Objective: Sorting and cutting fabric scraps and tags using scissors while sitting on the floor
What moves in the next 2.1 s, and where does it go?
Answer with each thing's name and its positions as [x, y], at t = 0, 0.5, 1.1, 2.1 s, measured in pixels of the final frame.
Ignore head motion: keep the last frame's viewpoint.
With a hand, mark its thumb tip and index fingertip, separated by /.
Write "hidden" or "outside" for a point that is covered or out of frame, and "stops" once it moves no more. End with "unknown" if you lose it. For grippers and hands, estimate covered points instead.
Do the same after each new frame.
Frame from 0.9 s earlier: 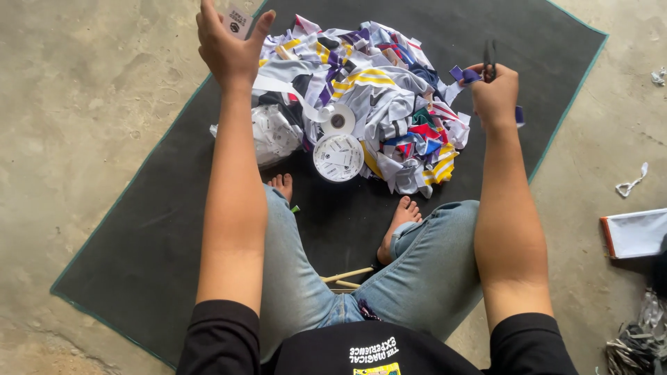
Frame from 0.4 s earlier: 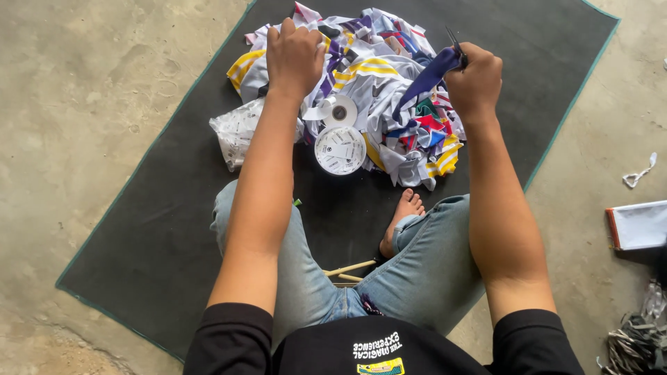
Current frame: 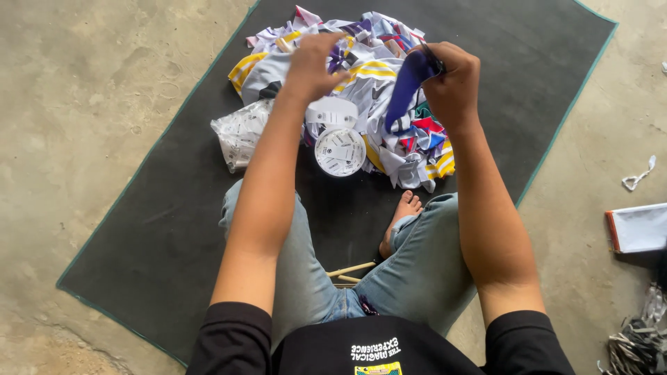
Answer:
black thread snips: [431, 58] [485, 46] [460, 51] [528, 47]
purple fabric strip: [407, 83] [426, 81] [354, 101] [419, 93]
left hand: [350, 74]/[344, 34] [394, 117]/[382, 120] [369, 81]/[374, 81] [374, 123]/[375, 121]
right hand: [417, 54]/[409, 58] [456, 42]/[450, 46] [433, 69]/[445, 47] [508, 62]/[501, 52]

